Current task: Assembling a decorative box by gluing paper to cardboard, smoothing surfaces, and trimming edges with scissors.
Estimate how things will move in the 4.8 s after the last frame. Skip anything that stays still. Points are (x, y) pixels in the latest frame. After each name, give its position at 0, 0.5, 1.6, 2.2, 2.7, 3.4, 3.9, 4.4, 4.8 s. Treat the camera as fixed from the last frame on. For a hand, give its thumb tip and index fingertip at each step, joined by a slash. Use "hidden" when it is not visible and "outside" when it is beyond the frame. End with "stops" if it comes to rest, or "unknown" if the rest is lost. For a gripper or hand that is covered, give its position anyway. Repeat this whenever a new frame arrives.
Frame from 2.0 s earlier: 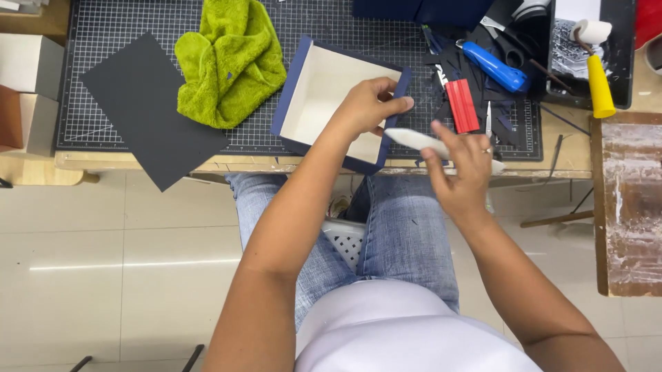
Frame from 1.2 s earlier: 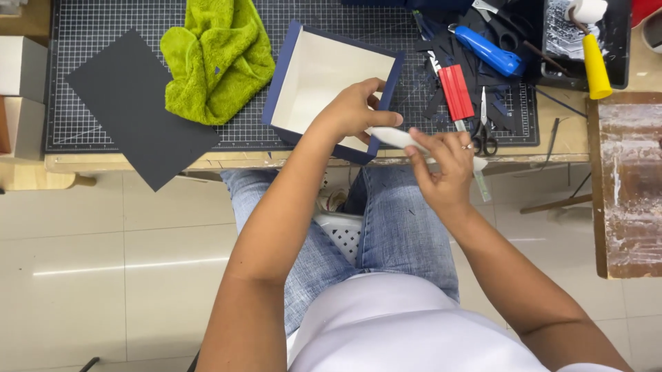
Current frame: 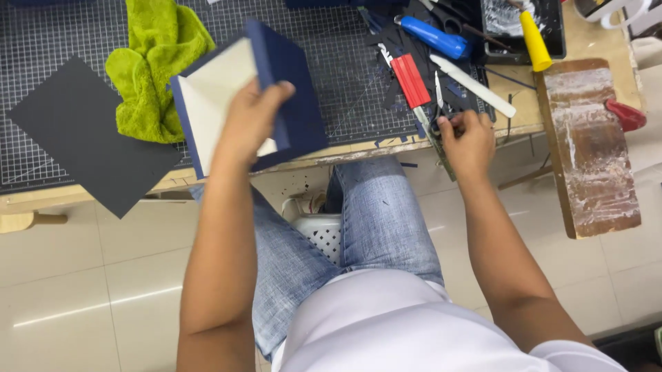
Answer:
navy blue box with cream lining: (248, 101) (251, 105) (265, 115) (265, 118) (265, 119) (265, 118) (265, 116) (262, 116) (254, 103)
small black-handled scissors: (442, 105) (441, 116) (357, 175) (358, 166) (359, 168) (360, 168) (394, 111) (377, 92) (376, 96)
left hand: (284, 86)/(283, 83) (284, 101)/(271, 96) (305, 127)/(314, 115) (309, 132)/(321, 118) (307, 132)/(323, 120) (306, 134)/(320, 116) (306, 135)/(309, 116) (306, 130)/(305, 135) (296, 119)/(286, 105)
right hand: (441, 121)/(456, 126) (450, 128)/(462, 123) (366, 189)/(363, 192) (365, 183)/(370, 189) (370, 184)/(375, 194) (367, 184)/(373, 196) (368, 131)/(378, 122) (348, 121)/(372, 100) (345, 122)/(361, 101)

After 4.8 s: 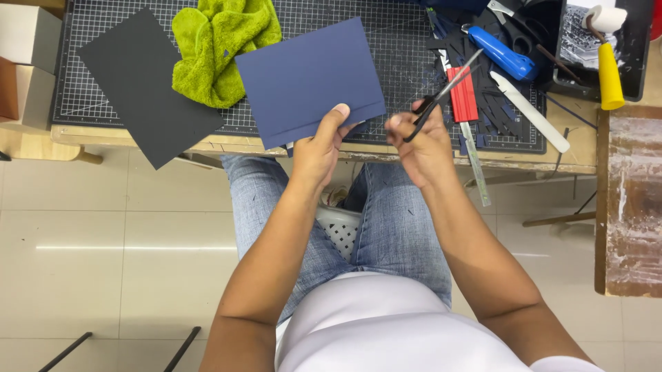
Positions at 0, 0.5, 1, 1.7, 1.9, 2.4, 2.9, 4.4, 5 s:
small black-handled scissors: (438, 97) (424, 40) (417, 43) (404, 44) (403, 45) (418, 119) (345, 176) (336, 173) (349, 118)
left hand: (347, 106)/(340, 90) (342, 98)/(323, 75) (343, 93)/(328, 70) (351, 99)/(306, 64) (350, 100)/(309, 69) (272, 148)/(237, 109) (297, 139)/(290, 119) (295, 139)/(290, 121) (286, 133)/(289, 124)
right hand: (393, 120)/(413, 102) (383, 67)/(416, 41) (385, 75)/(402, 51) (372, 75)/(400, 41) (371, 75)/(399, 41) (389, 154)/(400, 132) (343, 201)/(350, 206) (333, 194)/(349, 204) (330, 158)/(353, 148)

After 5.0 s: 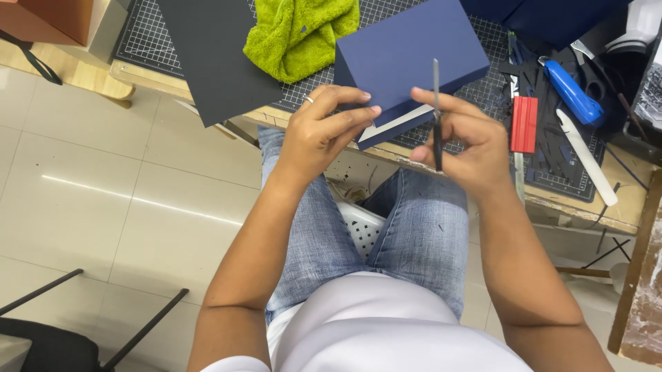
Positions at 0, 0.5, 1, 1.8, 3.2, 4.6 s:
small black-handled scissors: (437, 118) (436, 109) (536, 141) (570, 157) (531, 156) (371, 166)
left hand: (369, 119)/(379, 110) (355, 134)/(356, 134) (294, 109)/(294, 102) (416, 97)/(395, 47) (391, 106)/(385, 77) (363, 122)/(364, 98)
right hand: (405, 154)/(429, 149) (406, 143)/(422, 143) (498, 150)/(493, 159) (552, 155)/(532, 173) (503, 163)/(497, 177) (363, 187)/(368, 200)

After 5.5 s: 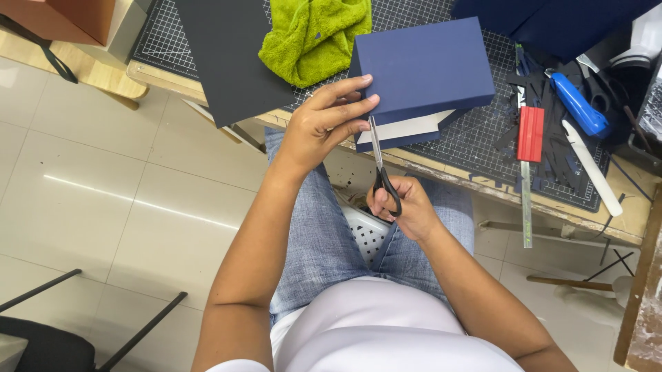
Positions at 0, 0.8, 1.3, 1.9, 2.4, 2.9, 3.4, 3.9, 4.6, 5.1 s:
navy blue box with cream lining: (420, 81) (421, 81) (423, 84) (447, 75) (417, 77) (424, 76) (411, 68) (370, 99) (408, 99) (409, 100)
small black-handled scissors: (381, 168) (399, 180) (410, 186) (447, 183) (480, 186) (466, 184) (539, 174) (555, 155) (547, 153) (547, 153)
left hand: (378, 124)/(383, 98) (377, 128)/(381, 100) (372, 117)/(379, 117) (468, 106)/(475, 90) (463, 102)/(478, 87) (458, 156)/(457, 142) (433, 69)/(412, 55) (433, 104)/(438, 90) (465, 58)/(453, 63) (479, 82)/(453, 63)
right hand: (373, 187)/(377, 208) (387, 206)/(404, 211) (398, 214)/(415, 220) (437, 206)/(436, 213) (465, 205)/(463, 214) (449, 200)/(455, 213) (518, 185)/(534, 207) (542, 174)/(562, 178) (460, 126)/(468, 112) (465, 128)/(459, 135)

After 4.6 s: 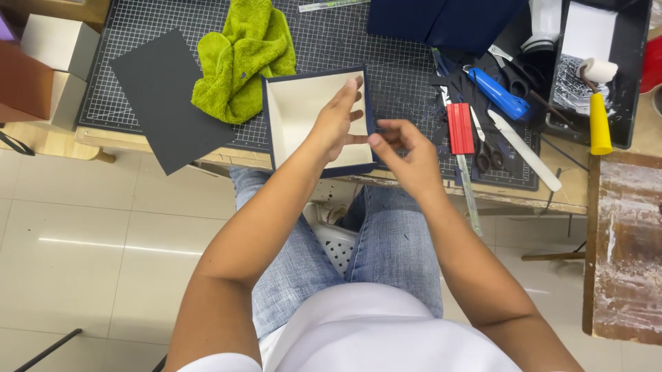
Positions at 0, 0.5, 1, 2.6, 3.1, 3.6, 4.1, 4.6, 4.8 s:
navy blue box with cream lining: (319, 122) (326, 120) (326, 115) (333, 122) (333, 124) (337, 128) stops
glue roller with yellow handle: (597, 103) (597, 103) (601, 99) hidden hidden (546, 109) (408, 139) (400, 118) (386, 96)
left hand: (357, 78)/(360, 81) (385, 94)/(364, 79) (376, 81)/(351, 70) (360, 68)/(366, 43) (360, 69)/(367, 42) (359, 67)/(369, 42) (351, 57)/(361, 37) (336, 30)/(349, 28) (336, 29)/(348, 28)
right hand: (369, 139)/(379, 124) (385, 137)/(383, 143) (579, 103)/(588, 112) unknown

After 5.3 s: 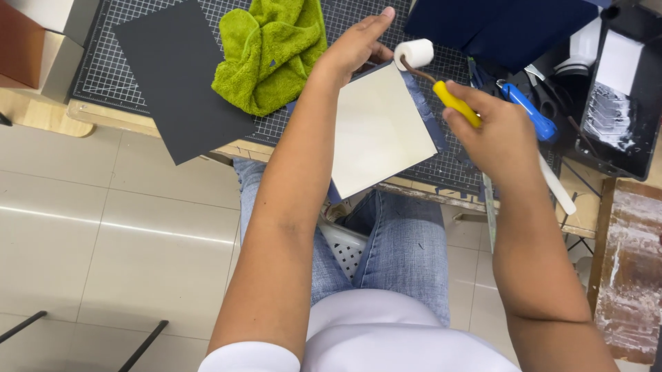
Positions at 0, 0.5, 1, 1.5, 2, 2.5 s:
glue roller with yellow handle: (439, 87) (450, 78) (454, 128) (451, 117) (477, 154) (485, 159)
left hand: (390, 14)/(387, 17) (391, 10)/(388, 16) (400, 10)/(399, 12) (403, 10)/(409, 17) (405, 10)/(410, 44) (398, 15)/(407, 46)
right hand: (450, 114)/(450, 87) (458, 106)/(462, 79) (465, 159)/(466, 125) (460, 144)/(461, 115) (490, 183)/(488, 153) (500, 186)/(497, 158)

